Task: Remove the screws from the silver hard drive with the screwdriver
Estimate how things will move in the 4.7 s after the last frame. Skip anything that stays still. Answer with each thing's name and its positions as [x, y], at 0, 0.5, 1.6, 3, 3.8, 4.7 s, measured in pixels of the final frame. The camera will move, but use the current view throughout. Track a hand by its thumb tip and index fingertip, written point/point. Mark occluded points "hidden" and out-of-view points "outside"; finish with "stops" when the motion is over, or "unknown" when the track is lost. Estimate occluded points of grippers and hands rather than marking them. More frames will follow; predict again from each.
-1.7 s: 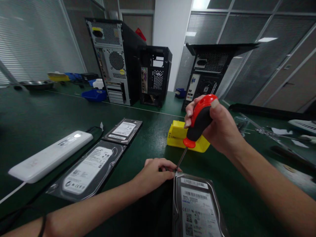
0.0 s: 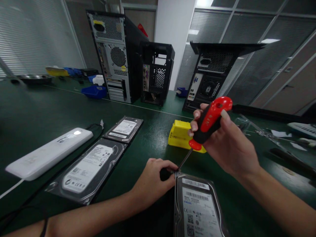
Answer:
left hand: [178, 175]/[180, 172] [177, 175]/[181, 173] [175, 175]/[180, 173] [177, 173]/[179, 166] [172, 168]/[176, 157] [178, 168]/[177, 163]
right hand: [222, 113]/[206, 111] [216, 114]/[197, 110] [230, 105]/[199, 108] [218, 106]/[205, 124] [225, 106]/[202, 103] [222, 108]/[211, 118]

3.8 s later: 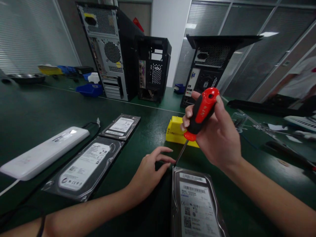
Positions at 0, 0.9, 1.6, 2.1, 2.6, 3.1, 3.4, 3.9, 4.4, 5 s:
red and black screwdriver: [197, 121] [204, 126] [199, 123] [200, 124] [199, 123] [201, 124] [204, 125] [202, 124] [200, 123] [198, 124]
left hand: [169, 165]/[173, 154] [175, 164]/[174, 159] [177, 172]/[178, 160] [176, 171]/[177, 158] [176, 170]/[177, 159] [176, 170]/[177, 161] [176, 170]/[178, 161] [174, 169]/[178, 161] [174, 168]/[178, 160] [169, 159]/[168, 148]
right hand: [219, 100]/[196, 98] [216, 102]/[205, 113] [221, 98]/[200, 100] [223, 100]/[199, 100] [223, 100]/[195, 102] [224, 101]/[198, 104] [218, 104]/[200, 116] [217, 103]/[196, 111] [208, 107]/[194, 107] [196, 116]/[199, 106]

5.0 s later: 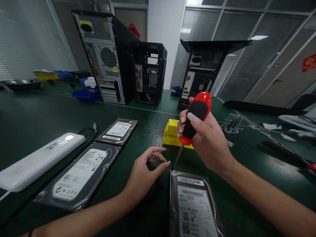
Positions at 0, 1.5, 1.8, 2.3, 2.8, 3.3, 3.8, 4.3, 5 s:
red and black screwdriver: [192, 126] [195, 125] [195, 124] [194, 123] [190, 124] [190, 126] [193, 126] [191, 124] [204, 122]
left hand: [166, 162]/[165, 151] [170, 162]/[167, 154] [172, 163]/[173, 154] [174, 173]/[175, 165] [173, 171]/[175, 166] [173, 171]/[173, 159] [171, 174]/[174, 158] [171, 171]/[173, 159] [169, 164]/[170, 154]
right hand: [189, 118]/[192, 109] [196, 112]/[199, 105] [204, 105]/[194, 99] [214, 100]/[196, 99] [204, 102]/[187, 100] [209, 100]/[180, 101] [203, 101]/[188, 106] [203, 98]/[186, 106] [225, 89]/[204, 112]

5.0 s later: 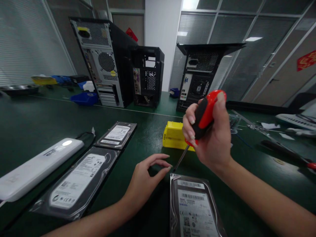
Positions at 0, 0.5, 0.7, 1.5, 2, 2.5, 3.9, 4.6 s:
red and black screwdriver: [201, 126] [212, 124] [213, 124] [223, 140] [245, 159] [200, 121] [194, 132] [191, 130]
left hand: [169, 168]/[169, 157] [169, 169]/[169, 156] [167, 168]/[167, 153] [168, 165]/[169, 155] [174, 175]/[174, 164] [174, 177]/[172, 159] stops
right hand: [220, 93]/[201, 116] [235, 91]/[209, 104] [235, 91]/[210, 105] [213, 130]/[202, 118] [233, 157]/[222, 137] [199, 103]/[209, 84] [195, 119]/[208, 97] [186, 118]/[199, 103]

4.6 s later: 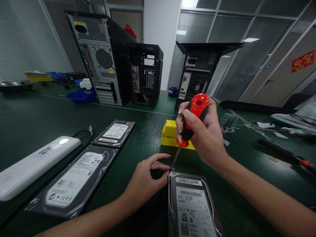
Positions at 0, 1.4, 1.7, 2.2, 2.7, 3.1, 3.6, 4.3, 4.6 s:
right hand: [185, 115]/[197, 100] [202, 98]/[192, 113] [208, 97]/[189, 103] [210, 95]/[188, 102] [189, 103]/[191, 112] [199, 100]/[185, 101] [188, 101]/[190, 107] [200, 98]/[184, 104] [203, 98]/[183, 103]

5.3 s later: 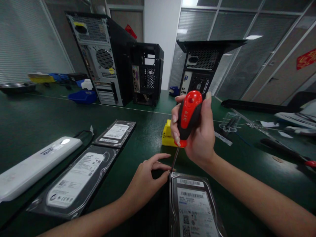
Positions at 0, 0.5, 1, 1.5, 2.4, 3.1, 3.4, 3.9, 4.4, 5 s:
red and black screwdriver: hidden [213, 111] [224, 159] [218, 171] [236, 196] stops
left hand: [171, 171]/[171, 157] [170, 167]/[172, 159] [173, 173]/[172, 159] [171, 169]/[173, 161] [165, 165]/[172, 160] [165, 166]/[172, 162] [164, 166]/[172, 162] [166, 167]/[171, 163] stops
right hand: [212, 95]/[178, 101] [250, 76]/[219, 89] [215, 155]/[211, 141] [213, 172]/[209, 156] [175, 141]/[173, 139] [174, 142]/[172, 141] [174, 142]/[173, 141] [179, 141]/[175, 140] [175, 142]/[174, 140] [184, 145]/[179, 144]

